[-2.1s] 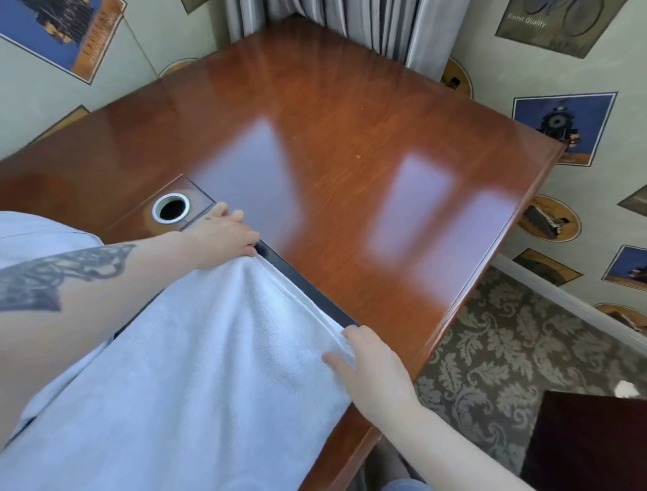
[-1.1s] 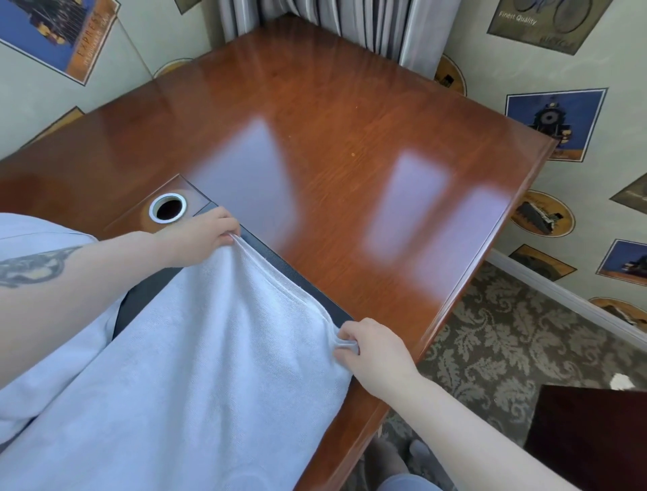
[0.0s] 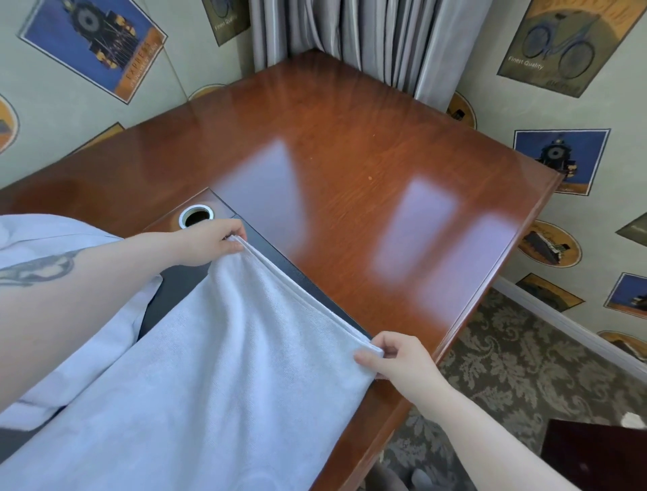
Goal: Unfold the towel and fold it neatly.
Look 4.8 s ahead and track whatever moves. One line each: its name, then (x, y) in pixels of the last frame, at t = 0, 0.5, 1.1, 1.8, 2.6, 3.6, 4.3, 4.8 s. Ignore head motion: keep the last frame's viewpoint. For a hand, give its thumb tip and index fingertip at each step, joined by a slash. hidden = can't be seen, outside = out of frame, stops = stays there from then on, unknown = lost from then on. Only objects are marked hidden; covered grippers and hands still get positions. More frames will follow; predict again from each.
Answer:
white embossed towel: (197, 405) (199, 305) hidden hidden hidden (144, 486) outside outside
left hand: (241, 244)/(241, 246) outside unknown
right hand: (351, 354)/(365, 362) (395, 153)/(388, 153) unknown

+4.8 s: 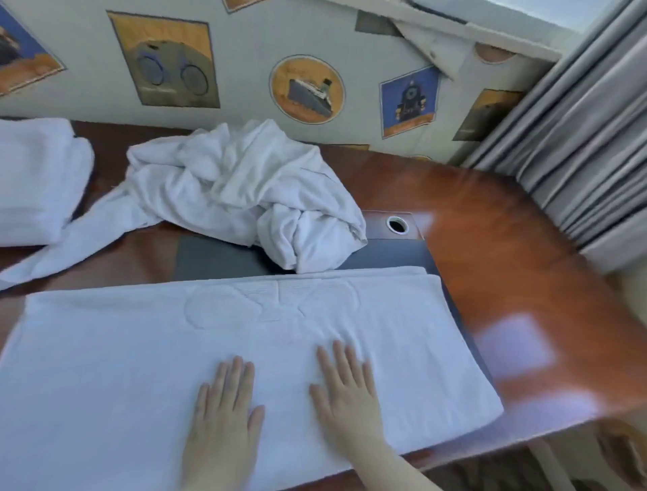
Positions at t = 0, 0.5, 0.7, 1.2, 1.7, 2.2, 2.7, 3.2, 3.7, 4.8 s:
white embossed towel: (253, 364) (298, 355) (330, 359) (372, 369) (381, 361) (386, 361) (348, 336) (349, 334) (293, 366) (235, 367)
left hand: (260, 389)/(253, 371) (398, 364)/(392, 333) (401, 313)/(397, 284) (410, 269)/(403, 274) (415, 268)/(403, 272) (435, 270)/(427, 272) (420, 277)/(433, 278) (426, 255)/(433, 259) (369, 239)/(373, 248) (268, 278)/(267, 293)
right hand: (316, 380)/(328, 342) (454, 366)/(473, 346) (435, 325)/(449, 298) (432, 272)/(430, 273) (459, 307)/(465, 322) (495, 367)/(496, 383) (470, 384)/(493, 389) (496, 386)/(519, 382) (447, 425)/(457, 417) (301, 466)/(285, 457)

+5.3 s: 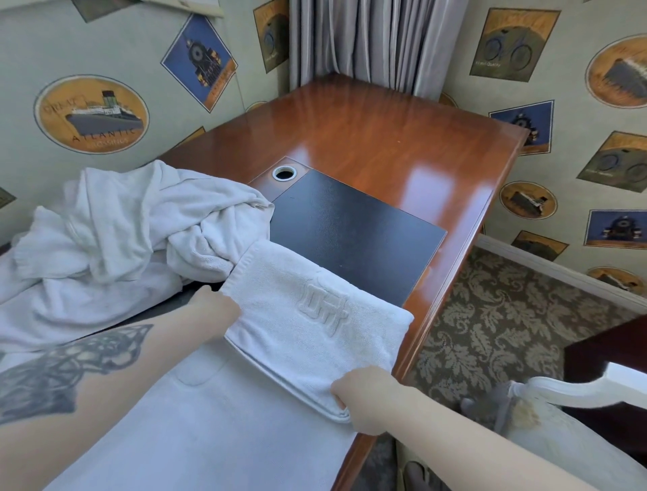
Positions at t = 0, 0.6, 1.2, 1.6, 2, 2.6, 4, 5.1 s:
white embossed towel: (258, 385) (280, 371) (287, 368) (275, 358) (280, 370) (277, 370) (301, 346) (264, 400)
left hand: (212, 324)/(227, 319) (270, 265)/(240, 268) (262, 255)/(254, 262) (301, 296)/(300, 263) (325, 301)/(321, 267) (271, 297)/(271, 273) (283, 208)/(299, 200) (122, 436)/(167, 405)
right hand: (364, 401)/(351, 406) (375, 341)/(396, 344) (402, 317)/(395, 339) (375, 323)/(378, 292) (331, 330)/(346, 298) (338, 355)/(355, 317) (412, 263)/(416, 260) outside

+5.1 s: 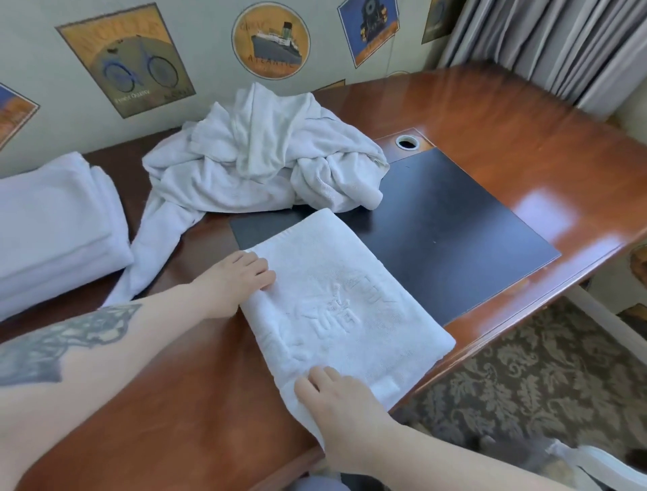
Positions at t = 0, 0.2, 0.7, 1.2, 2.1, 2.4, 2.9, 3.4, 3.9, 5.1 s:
white embossed towel: (339, 314) (336, 320) (334, 319) (331, 322) (333, 318) (336, 315) (297, 313) outside outside outside
left hand: (228, 289)/(261, 284) (257, 278)/(271, 276) (371, 322)/(322, 295) (286, 340)/(259, 308) (321, 409)/(323, 427) (348, 367)/(339, 370) (270, 355)/(252, 348) outside outside outside
right hand: (338, 441)/(305, 396) (309, 384)/(310, 367) (359, 259)/(371, 263) (384, 357)/(384, 365) (410, 303)/(404, 317) (397, 288)/(387, 289) (352, 270)/(340, 263) outside outside (10, 199)/(25, 168)

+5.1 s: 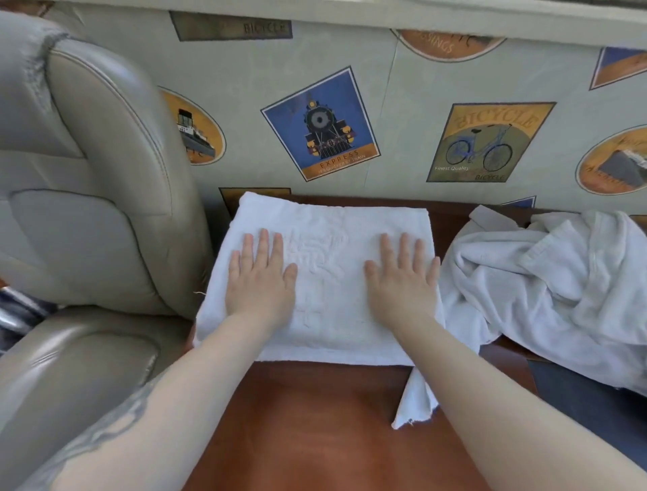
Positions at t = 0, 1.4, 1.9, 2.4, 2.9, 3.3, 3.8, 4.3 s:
white embossed towel: (326, 273) (324, 276) (329, 275) (319, 270) (285, 254) stops
small white hand towel: (596, 273) (596, 273) (596, 273) (596, 273) (596, 273) (591, 273) (615, 287) (553, 452)
left hand: (288, 260)/(271, 227) (306, 239)/(286, 214) (330, 231)/(321, 209) (282, 273)/(273, 239) (468, 370)/(457, 317) (580, 388)/(562, 344) (613, 430)/(589, 403) outside/(641, 442)
right hand: (375, 260)/(392, 231) (337, 246)/(358, 217) (343, 243)/(356, 217) (336, 282)/(342, 249) (478, 359)/(483, 325) outside outside outside

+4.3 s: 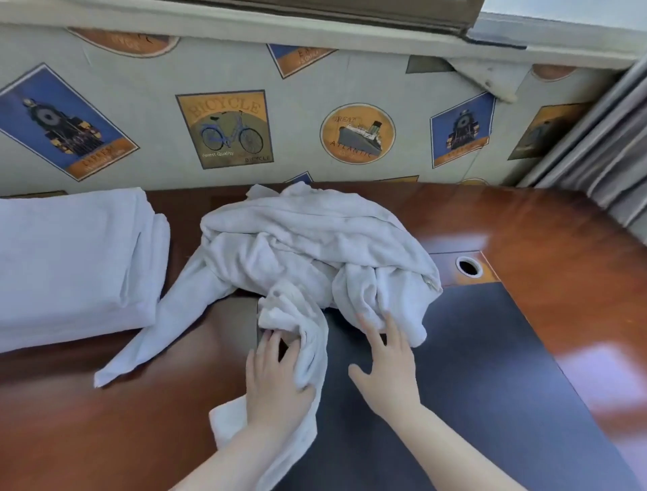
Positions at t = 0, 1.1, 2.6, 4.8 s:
small white hand towel: (288, 375) (300, 262) (377, 322) (367, 379)
crumpled pile of white towels: (318, 253) (296, 193) (365, 216) (365, 216)
left hand: (304, 384)/(304, 342) (324, 242)/(302, 225) (474, 270)/(446, 297) (355, 455)/(338, 442)
right hand: (351, 363)/(361, 309) (328, 241)/(324, 225) outside (485, 424)/(465, 392)

